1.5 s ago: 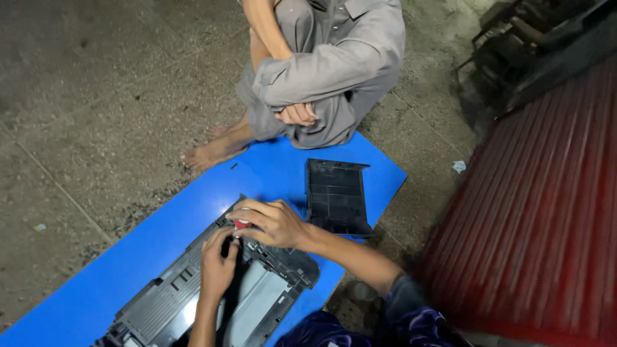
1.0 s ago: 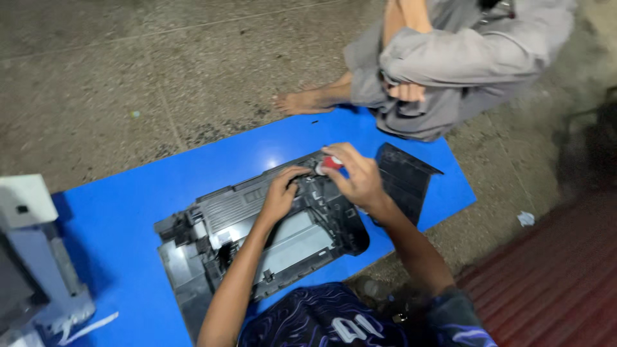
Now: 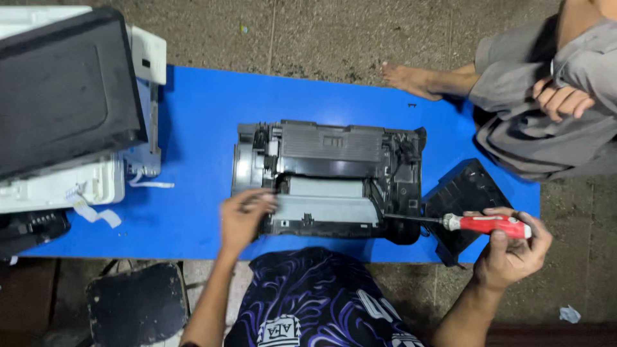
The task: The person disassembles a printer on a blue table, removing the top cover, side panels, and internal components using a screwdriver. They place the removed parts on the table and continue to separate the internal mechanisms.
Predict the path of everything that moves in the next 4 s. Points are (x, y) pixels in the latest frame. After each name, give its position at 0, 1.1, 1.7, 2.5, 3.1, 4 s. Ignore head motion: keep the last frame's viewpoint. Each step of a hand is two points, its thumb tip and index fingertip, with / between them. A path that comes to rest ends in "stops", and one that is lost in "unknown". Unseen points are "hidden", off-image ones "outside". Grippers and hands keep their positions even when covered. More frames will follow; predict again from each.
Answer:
black printer body: (328, 180) (326, 175) (326, 180) (322, 181) (314, 164) (343, 161)
red-handled screwdriver: (472, 224) hidden hidden hidden (397, 234) (397, 234)
black printer side panel: (413, 193) (413, 187) (414, 186) (412, 196) (376, 209) (348, 236)
black printer front cover: (323, 228) (318, 214) (323, 217) (317, 222) (281, 194) (288, 158)
left hand: (269, 199)/(271, 190) (270, 214)/(224, 177) (264, 211)/(228, 171) (259, 208)/(226, 168) (249, 142)/(221, 102) (299, 178)/(282, 156)
right hand: (501, 229)/(520, 217) (388, 221)/(398, 205) (388, 215)/(423, 184) (383, 235)/(421, 199) (404, 164)/(414, 145) (392, 230)/(413, 223)

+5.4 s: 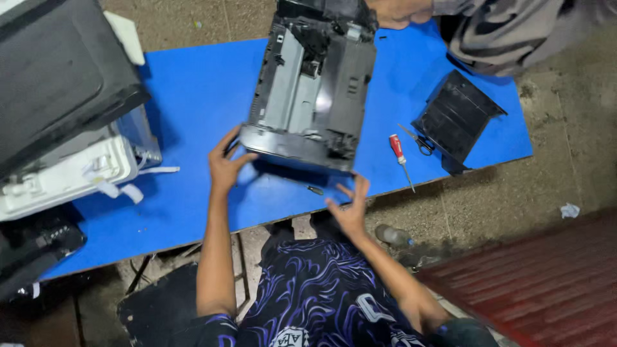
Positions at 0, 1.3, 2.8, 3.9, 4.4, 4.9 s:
black printer body: (313, 87) (306, 91) (309, 93) (309, 92) (320, 111) (326, 113)
small thin dark screwdriver: (317, 191) (347, 172) (325, 174) (361, 159) hidden hidden
black printer side panel: (294, 154) (263, 145) (254, 144) (257, 152) (291, 184) (316, 229)
black printer front cover: (268, 77) (261, 68) (264, 69) (267, 71) (274, 92) (279, 113)
left hand: (259, 151)/(240, 121) (309, 180)/(266, 160) (297, 188)/(262, 164) (208, 114)/(217, 106) (229, 147)/(242, 137) (247, 178)/(261, 166)
right hand: (325, 200)/(355, 170) (346, 176)/(339, 168) (323, 186)/(316, 169) (325, 170)/(335, 148) (325, 205)/(355, 169) (328, 239)/(363, 212)

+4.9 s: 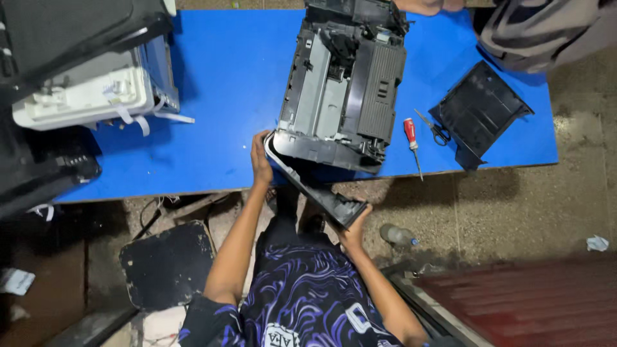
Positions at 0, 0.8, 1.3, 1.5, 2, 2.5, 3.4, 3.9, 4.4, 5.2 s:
black printer body: (342, 87) (342, 87) (342, 87) (342, 87) (342, 87) (344, 82) (342, 89) (317, 93) (315, 91) (332, 96)
black printer side panel: (316, 191) (257, 215) (58, 175) (10, 76) (63, 2) (80, 14) (76, 20) stops
black printer front cover: (297, 77) (297, 77) (297, 77) (297, 77) (297, 77) (298, 84) (297, 88) (275, 124) (289, 138) (330, 148)
left hand: (255, 132)/(272, 126) (185, 208)/(203, 192) (67, 262)/(57, 237) outside (20, 3)/outside (20, 50)/(30, 38) (299, 134)/(299, 135) (329, 165)/(327, 156) (320, 161)/(317, 115) (334, 156)/(335, 130)
right hand: (329, 211)/(367, 189) (309, 236)/(322, 218) (257, 225)/(246, 196) (277, 231)/(259, 207) (314, 216)/(311, 203) (364, 162)/(378, 145) (361, 163)/(367, 151) (383, 125)/(389, 110) (383, 138)/(420, 110) (393, 136)/(422, 84)

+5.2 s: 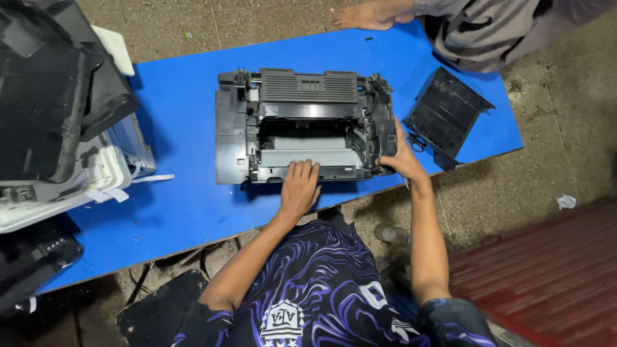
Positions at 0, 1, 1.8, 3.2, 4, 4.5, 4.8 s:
black printer body: (307, 127) (304, 128) (304, 130) (312, 189) (315, 188) (317, 199) (319, 200)
black printer front cover: (313, 174) (308, 175) (311, 175) (319, 235) (327, 233) (331, 240) (331, 241)
left hand: (320, 187)/(317, 162) (280, 187)/(282, 168) (283, 176)/(293, 155) (241, 254)/(248, 251) (259, 229)/(267, 227) (261, 217)/(269, 214) (262, 221)/(270, 219)
right hand: (374, 159)/(391, 107) (332, 187)/(330, 165) (340, 183)/(325, 158) (355, 207)/(354, 204) (358, 202)/(355, 201) (363, 198)/(360, 198) (364, 198)/(360, 199)

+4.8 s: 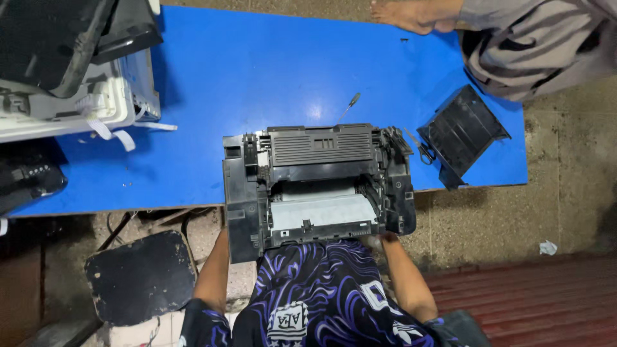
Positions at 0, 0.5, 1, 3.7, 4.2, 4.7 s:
black printer body: (318, 189) (322, 189) (324, 189) (322, 183) (315, 139) (315, 134)
black printer front cover: (320, 232) (323, 235) (324, 236) hidden outside outside
left hand: (258, 196)/(266, 196) (258, 215)/(266, 214) (264, 226)/(272, 223) unknown
right hand: (364, 197)/(360, 197) (356, 205)/(350, 206) (354, 212)/(347, 214) (314, 231)/(319, 202) (307, 194)/(313, 165) (315, 189)/(297, 154)

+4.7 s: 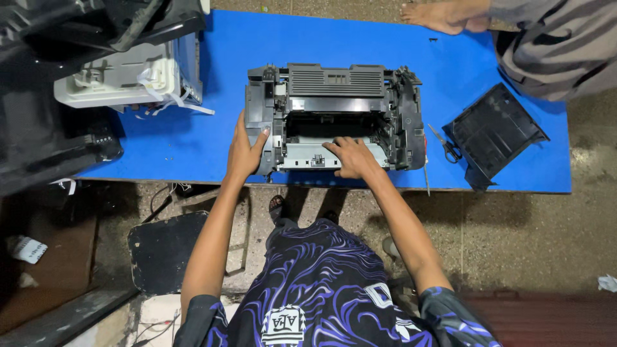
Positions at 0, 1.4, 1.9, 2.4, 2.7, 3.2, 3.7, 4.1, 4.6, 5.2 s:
red-handled screwdriver: (426, 162) hidden (430, 148) (503, 146) (456, 161) (434, 161) (430, 156) (418, 133) (437, 130) (447, 118)
left hand: (270, 127)/(241, 103) (283, 161)/(256, 120) (283, 157)/(253, 130) (384, 184)/(377, 158) (391, 183)/(377, 148) (385, 174)/(377, 158) (388, 175)/(382, 158) (388, 173)/(397, 163) (392, 172)/(397, 165) (400, 170)/(391, 157)
right hand: (334, 175)/(319, 140) (399, 160)/(431, 128) (420, 157)/(438, 150) (469, 173)/(470, 163) (420, 186)/(420, 175) (406, 181)/(410, 170) (401, 175)/(408, 168) (402, 175)/(397, 149) (423, 161)/(407, 156) (412, 150)/(413, 141)

